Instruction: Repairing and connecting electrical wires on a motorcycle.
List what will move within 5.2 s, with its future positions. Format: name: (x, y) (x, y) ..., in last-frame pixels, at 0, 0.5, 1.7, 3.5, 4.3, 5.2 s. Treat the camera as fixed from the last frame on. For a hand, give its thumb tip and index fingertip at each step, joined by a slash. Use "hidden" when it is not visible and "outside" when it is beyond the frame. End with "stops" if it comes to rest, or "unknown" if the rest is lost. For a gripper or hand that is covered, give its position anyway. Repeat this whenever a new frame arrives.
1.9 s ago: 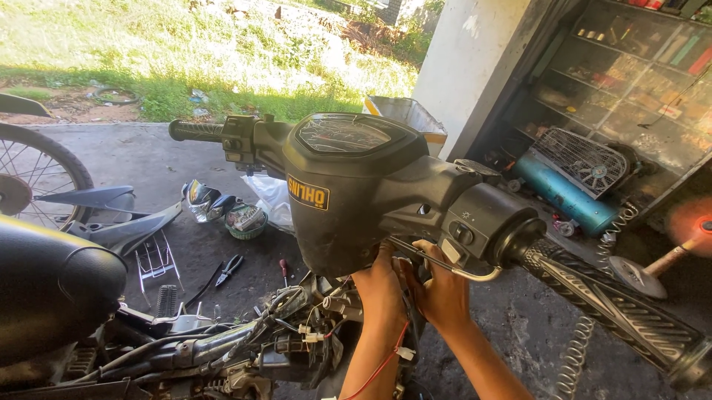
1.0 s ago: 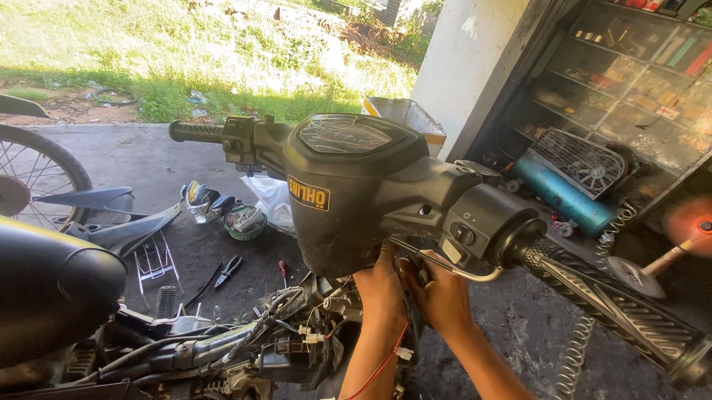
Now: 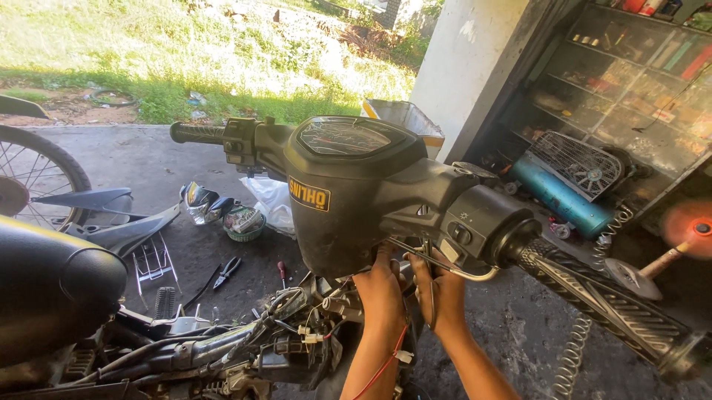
wire harness with red lead and white connectors: (406, 322) (408, 319) (415, 319) outside (462, 334) (417, 285)
left hand: (387, 242)/(388, 243) (388, 243)/(388, 237) (387, 241)/(391, 251) (496, 368)/(492, 326) (403, 270)/(402, 251) (384, 254)/(386, 250)
right hand: (413, 257)/(407, 257) (407, 247)/(399, 239) (418, 251)/(414, 251) unknown

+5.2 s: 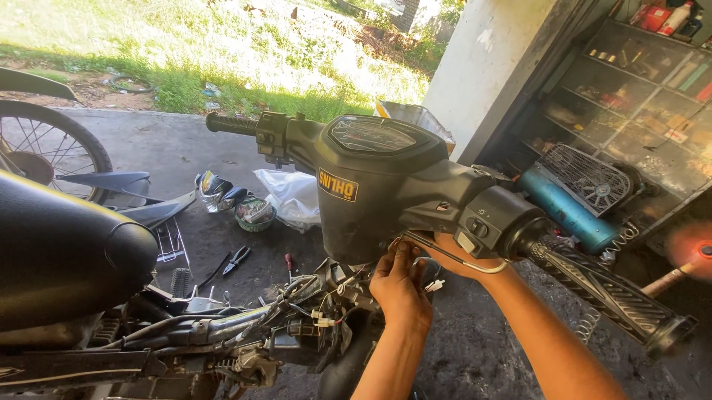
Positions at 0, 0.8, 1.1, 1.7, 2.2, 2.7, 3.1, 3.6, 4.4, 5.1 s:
wire harness with red lead and white connectors: (429, 276) (425, 283) (425, 289) (424, 279) (414, 271) (422, 289) (413, 270) (413, 271) (419, 282) (426, 296)
right hand: (420, 239)/(431, 221) (429, 239)/(420, 217) (431, 241)/(420, 221) (435, 243)/(419, 223) (427, 246)/(409, 228) (428, 250)/(409, 237) (438, 246)/(427, 231) (428, 249)/(411, 232) (424, 247)/(408, 234) (416, 251)/(412, 241)

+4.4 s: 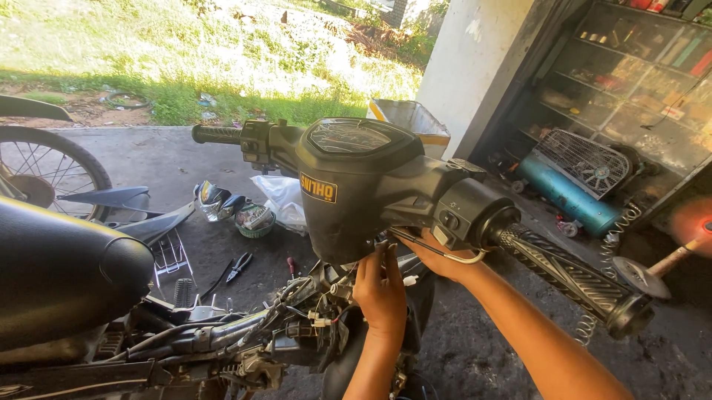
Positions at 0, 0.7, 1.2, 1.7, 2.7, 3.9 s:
wire harness with red lead and white connectors: (408, 279) (416, 292) (408, 271) (409, 271) (409, 284) (411, 288)
right hand: (414, 244)/(398, 232) (404, 248)/(400, 239) (405, 241)/(400, 228) (410, 245)/(401, 231) (413, 247)/(412, 240) (407, 245)/(405, 232)

